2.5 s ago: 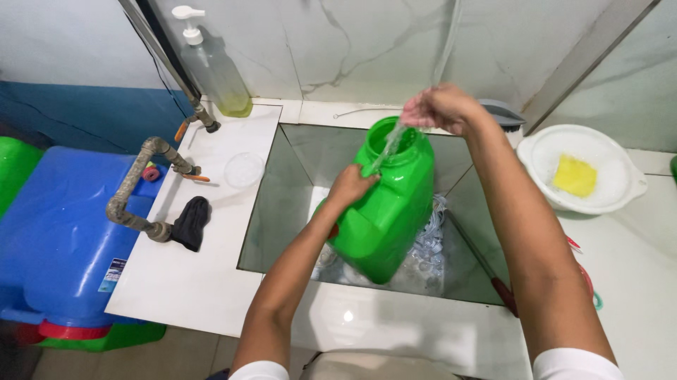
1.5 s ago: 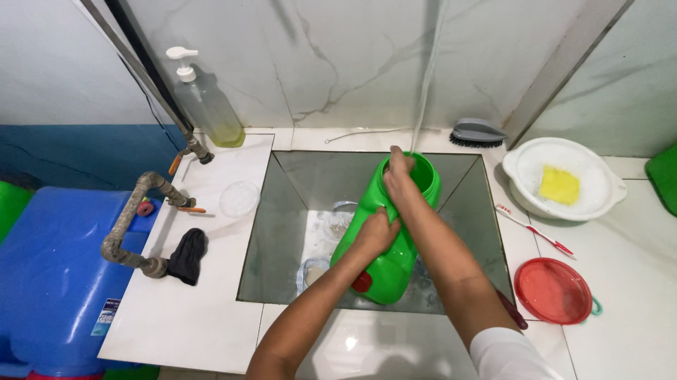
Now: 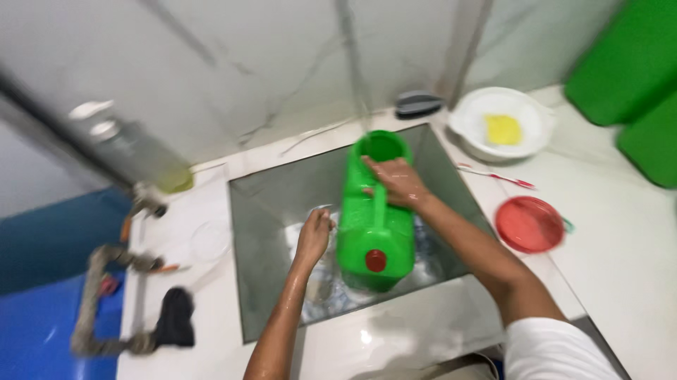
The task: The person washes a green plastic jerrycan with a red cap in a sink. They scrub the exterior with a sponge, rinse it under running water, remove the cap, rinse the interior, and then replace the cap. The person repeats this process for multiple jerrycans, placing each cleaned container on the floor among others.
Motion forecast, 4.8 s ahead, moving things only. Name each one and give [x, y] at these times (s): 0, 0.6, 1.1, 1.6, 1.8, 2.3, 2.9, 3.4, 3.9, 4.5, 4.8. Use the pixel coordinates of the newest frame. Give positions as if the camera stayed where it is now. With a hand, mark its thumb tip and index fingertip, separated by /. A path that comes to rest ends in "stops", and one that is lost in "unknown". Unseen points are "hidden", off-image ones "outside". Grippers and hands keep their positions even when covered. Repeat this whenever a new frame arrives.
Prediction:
green plastic jerrycan: [376, 216] [344, 162] [310, 141] [301, 137] [281, 149] [286, 151] [334, 187] [387, 187] [401, 160] [390, 160] [387, 175]
left hand: [325, 211]/[330, 216] [258, 244]/[279, 239] [198, 263]/[214, 249] [180, 258]/[200, 245] [150, 284]/[175, 271] [152, 288]/[175, 274] [213, 140]/[194, 139] [182, 233]/[173, 238] [186, 234]/[177, 244] [145, 242]/[146, 253] [151, 243]/[148, 253]
right hand: [363, 195]/[360, 156] [351, 60]/[351, 36] [346, 58]/[367, 60] [357, 49]/[372, 50] [349, 52]/[368, 54] [348, 87]/[365, 86] [369, 160]/[371, 168] [366, 207]/[366, 214] [363, 205]/[363, 210] [364, 207]/[364, 210] [367, 210]/[366, 212]

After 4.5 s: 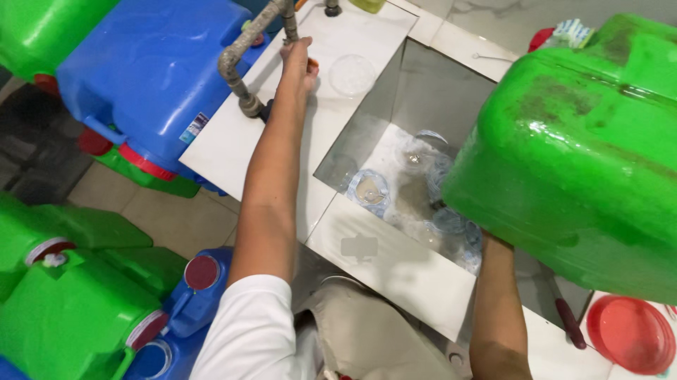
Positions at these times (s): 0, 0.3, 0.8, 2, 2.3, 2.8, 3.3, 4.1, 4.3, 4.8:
green plastic jerrycan: [577, 158] [552, 168] [542, 167] [541, 179] [562, 169] [605, 176] [645, 163] [606, 130] [599, 137] [477, 203]
orange valve lever: [312, 64] [311, 61] [284, 17] [289, 11] hidden hidden hidden [303, 68] stops
left hand: [310, 26]/[301, 37] [314, 31]/[305, 38] [296, 3]/outside [315, 22]/outside [313, 20]/outside [307, 37]/[286, 1] [341, 52]/[324, 29] [440, 60]/[432, 40] [333, 2]/outside [489, 188]/[506, 178]
right hand: [497, 174]/[492, 175] [494, 178]/[489, 178] [492, 176]/[490, 175] [488, 179]/[490, 173] [487, 177]/[490, 170] [494, 179]/[500, 170] [503, 174]/[511, 164] [531, 168]/[542, 152] [601, 197]/[620, 184] [501, 195]/[523, 172]

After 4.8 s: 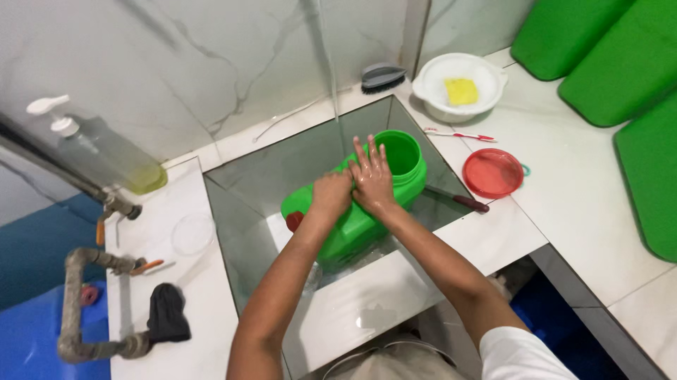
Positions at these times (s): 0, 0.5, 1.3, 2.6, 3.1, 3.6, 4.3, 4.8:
green plastic jerrycan: [354, 203] [337, 213] [339, 212] [271, 249] outside outside outside outside
large red screw cap: [493, 173] [495, 172] [372, 125] [220, 225] hidden outside outside outside
left hand: [348, 189]/[347, 174] [331, 204]/[322, 198] [324, 215]/[317, 212] [210, 269]/[182, 255] unknown
right hand: [359, 183]/[350, 161] [461, 176]/[472, 173] [364, 108]/[367, 99] unknown

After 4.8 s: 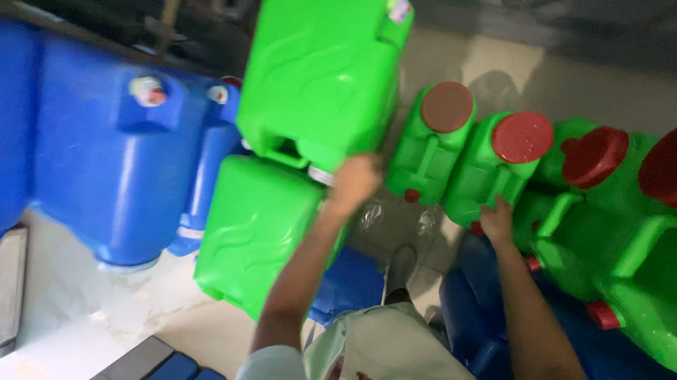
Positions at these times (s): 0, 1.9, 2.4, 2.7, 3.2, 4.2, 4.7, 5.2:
green jerrycan with sealed red cap: [323, 82] hidden outside outside outside outside outside outside
right hand: [480, 197]/[499, 183] outside outside outside outside outside outside outside

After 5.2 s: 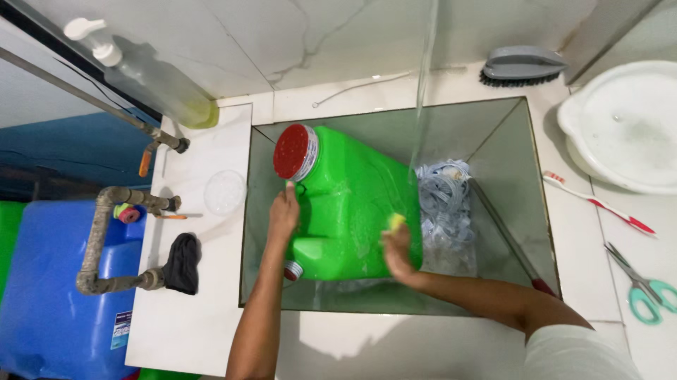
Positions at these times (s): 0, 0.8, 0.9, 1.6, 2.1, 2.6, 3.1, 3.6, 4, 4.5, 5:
green jerrycan with sealed red cap: [349, 206] [371, 205] [372, 207] [364, 213] [355, 211] [357, 209] [371, 206] [375, 200] [379, 202] [399, 207] [399, 195]
yellow sponge: [397, 223] [351, 135] [330, 137] [397, 144] [384, 143] [417, 172] [462, 152] [526, 124] [602, 90] [637, 124] [637, 124]
left hand: [293, 184]/[296, 201] [330, 181]/[320, 155] [332, 185]/[323, 161] [332, 199]/[325, 182] [309, 176]/[306, 178] [313, 176]/[308, 177] [343, 169]/[329, 164] [349, 154]/[331, 149] [357, 152]/[341, 140] [414, 149]/[398, 116] [393, 131]/[371, 142]
right hand: [380, 217]/[398, 200] [351, 156]/[360, 136] [345, 136]/[350, 129] [399, 144]/[395, 138] [387, 164]/[390, 150] [406, 169]/[407, 174] [346, 184]/[340, 168] [363, 196]/[355, 188] [587, 112]/[585, 91] [405, 89]/[396, 101] [415, 86]/[407, 99]

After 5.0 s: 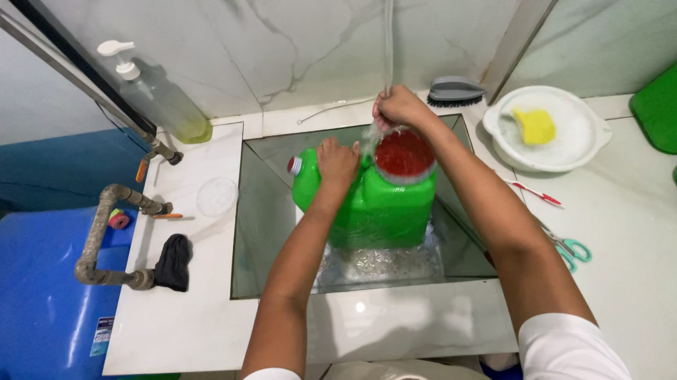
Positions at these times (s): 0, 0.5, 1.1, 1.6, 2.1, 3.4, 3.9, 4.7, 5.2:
green jerrycan with sealed red cap: [370, 195] [353, 207] [379, 200] [401, 221] [402, 241] [404, 240] [396, 241] [370, 220] [374, 215]
teal-handled scissors: [563, 246] [563, 246] [563, 246] [560, 247] [479, 265] [488, 211] [457, 202] [412, 162] [403, 138]
left hand: [363, 141]/[346, 153] [327, 185]/[316, 179] [388, 180]/[371, 171] [420, 228]/[408, 216] [424, 253]/[420, 247] [416, 261]/[405, 248] [410, 262]/[399, 249] [377, 224]/[361, 211] [380, 221]/[365, 205]
right hand: [378, 104]/[373, 113] [377, 110]/[374, 120] [496, 161]/[498, 164] [559, 263]/[576, 257] [485, 249]/[489, 277] [482, 215]/[487, 205] [460, 208]/[460, 195] [420, 171]/[416, 164] [417, 140]/[417, 130]

